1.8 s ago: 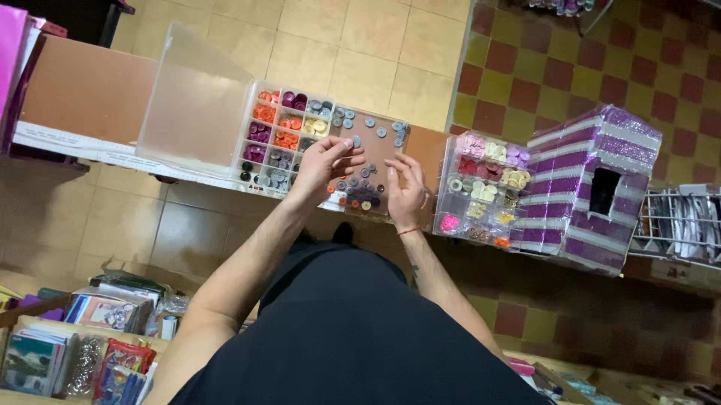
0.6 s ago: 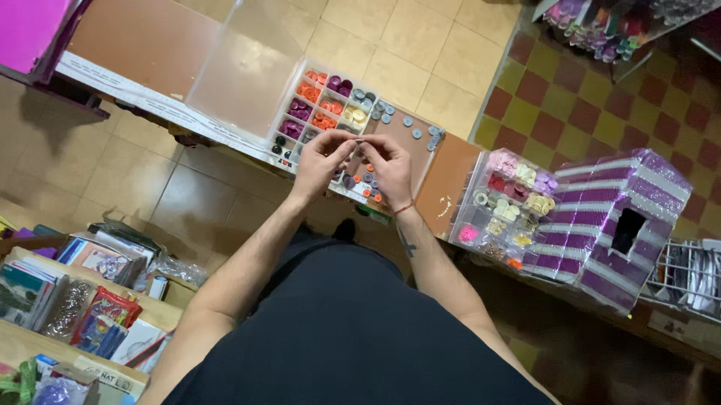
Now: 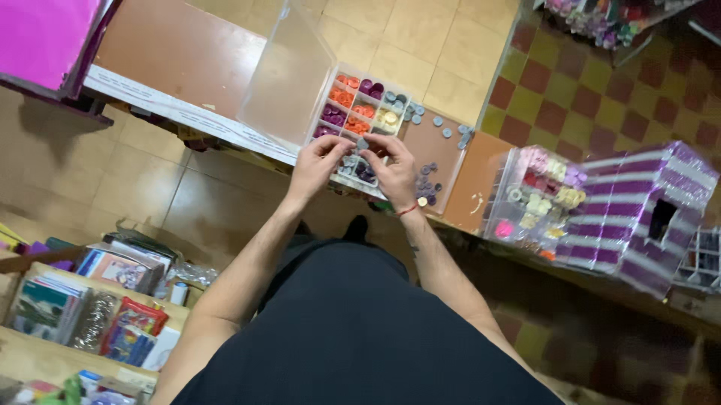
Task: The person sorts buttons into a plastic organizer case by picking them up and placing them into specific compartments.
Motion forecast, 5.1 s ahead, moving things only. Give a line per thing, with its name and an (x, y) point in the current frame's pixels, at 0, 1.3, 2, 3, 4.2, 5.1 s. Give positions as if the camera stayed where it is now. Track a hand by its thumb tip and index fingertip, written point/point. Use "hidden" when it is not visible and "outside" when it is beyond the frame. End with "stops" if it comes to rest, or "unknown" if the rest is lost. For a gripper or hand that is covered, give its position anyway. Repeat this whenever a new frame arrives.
gray round button: (416, 119) (416, 119) (422, 122) (422, 132) (419, 143) (372, 148)
left hand: (349, 143)/(352, 143) (268, 218)/(264, 224) (313, 212)/(310, 214) (307, 223)/(307, 228) (324, 214)/(321, 226) (372, 152)/(372, 145)
right hand: (358, 150)/(365, 131) (459, 188)/(465, 177) (422, 134)/(420, 124) (427, 137)/(428, 126) (424, 144)/(426, 137) (412, 157)/(411, 155)

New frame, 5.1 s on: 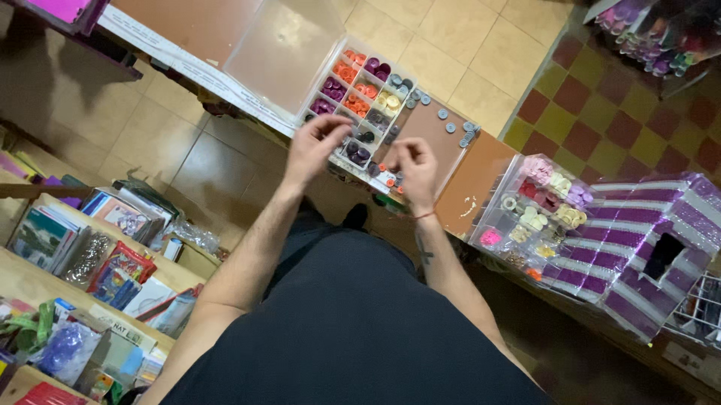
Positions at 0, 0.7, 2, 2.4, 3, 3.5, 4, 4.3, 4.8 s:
gray round button: (353, 125) (346, 110) hidden hidden hidden hidden hidden hidden hidden
gray round button: (451, 127) (451, 127) (450, 135) (441, 135) (416, 129) (395, 128) (362, 129) hidden hidden
left hand: (350, 128)/(352, 122) (335, 117)/(349, 111) (451, 133)/(452, 126) (438, 133)/(440, 127) (408, 130)/(413, 135) (391, 132)/(391, 126) (295, 133)/(313, 158) (274, 169)/(282, 184) (255, 194)/(253, 201)
right hand: (397, 143)/(397, 141) (462, 178)/(462, 173) (457, 180)/(456, 171) (465, 177)/(461, 169) (419, 139)/(426, 128) (392, 134)/(399, 119) (365, 138)/(362, 127) (343, 139)/(345, 121) (419, 144)/(419, 133)

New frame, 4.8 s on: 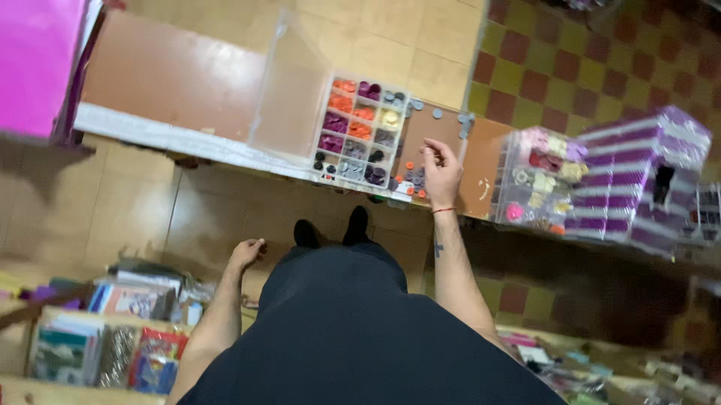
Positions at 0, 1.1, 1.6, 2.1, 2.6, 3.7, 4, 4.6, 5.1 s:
gray round button: (437, 114) (433, 115) (429, 118) (428, 123) (426, 133) (369, 165) (368, 168) hidden hidden
left hand: (270, 238)/(268, 245) (324, 202)/(320, 206) (329, 207)/(326, 212) (318, 208)/(317, 213) (314, 219)/(312, 221) (286, 221)/(285, 229) (264, 223)/(263, 228) (294, 211)/(289, 223) (426, 187)/(428, 187)
right hand: (427, 151)/(425, 141) (427, 123)/(430, 115) (435, 120)/(427, 121) (432, 123)/(433, 127) (419, 138)/(439, 106) (365, 164)/(368, 158) (368, 170)/(369, 163) (444, 188)/(444, 179) (468, 180)/(468, 171)

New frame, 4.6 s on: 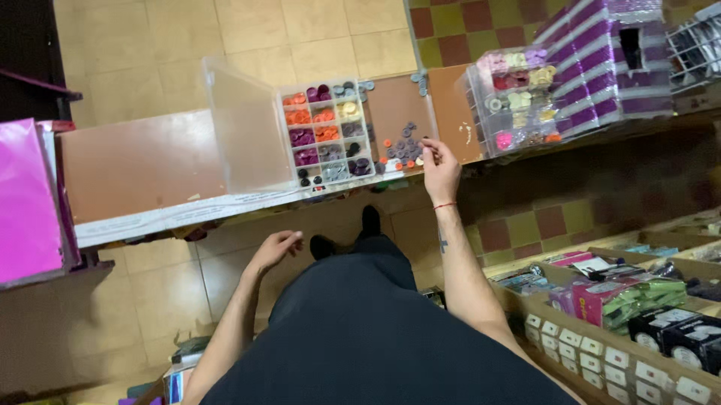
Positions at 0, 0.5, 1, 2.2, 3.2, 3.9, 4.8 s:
left hand: (303, 233)/(304, 245) (407, 155)/(410, 154) (425, 89)/(424, 79) (406, 107)/(408, 101) (416, 104)/(408, 91) (420, 108)/(420, 93) (418, 116)/(420, 109)
right hand: (427, 149)/(422, 140) (446, 131)/(442, 123) (448, 120)/(443, 116) (441, 126)/(441, 119) (439, 128)/(439, 121) (425, 114)/(427, 99) (418, 120)/(410, 118)

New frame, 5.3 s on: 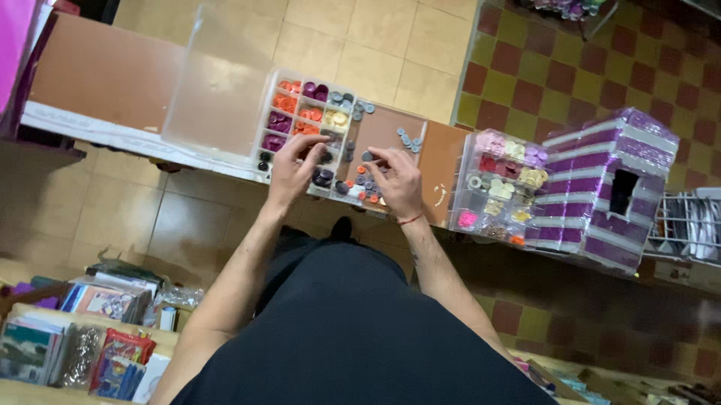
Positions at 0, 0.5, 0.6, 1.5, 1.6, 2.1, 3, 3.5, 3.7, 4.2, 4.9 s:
gray round button: (367, 155) (310, 169) (299, 170) hidden hidden hidden hidden hidden hidden hidden hidden
gray round button: hidden hidden hidden hidden hidden (360, 114) (367, 133) (350, 148) (352, 150) (337, 150) (302, 169)
left hand: (322, 145)/(328, 140) (268, 194)/(272, 203) (261, 203)/(265, 212) (233, 239)/(231, 245) (240, 235)/(239, 232) (273, 218)/(266, 223) (285, 225)/(285, 230) (336, 158)/(344, 164) (345, 149)/(350, 153) (333, 155)/(337, 156) (259, 172)/(270, 176)
right hand: (364, 164)/(369, 150) (313, 169)/(314, 165) (302, 172)/(301, 168) (373, 177)/(369, 167) (379, 172)/(375, 160) (357, 129)/(357, 119) (367, 138)/(366, 124) (354, 152)/(360, 146) (353, 155)/(353, 156) (335, 165)/(338, 147) (311, 175)/(304, 164)

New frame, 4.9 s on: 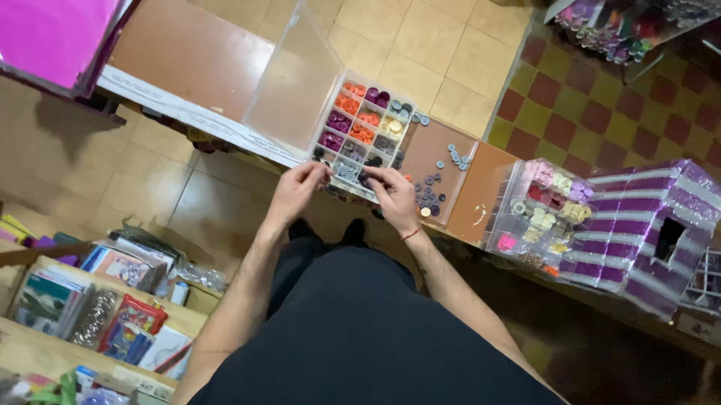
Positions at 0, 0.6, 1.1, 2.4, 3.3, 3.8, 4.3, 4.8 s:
gray round button: (425, 120) (425, 120) (425, 120) (413, 144) (418, 144) (413, 151) (404, 158) (386, 163)
left hand: (323, 166)/(332, 171) (262, 197)/(271, 210) (254, 221)/(252, 226) (302, 211)/(301, 214) (369, 183)/(358, 201) (403, 153)/(406, 146) (400, 163)/(402, 152) (383, 157)/(383, 166)
right hand: (370, 177)/(366, 165) (350, 175)/(351, 166) (410, 179)/(416, 169) (413, 151)/(412, 144) (423, 146)/(421, 139) (412, 161)/(412, 155) (402, 164)/(405, 152) (388, 163)/(386, 165)

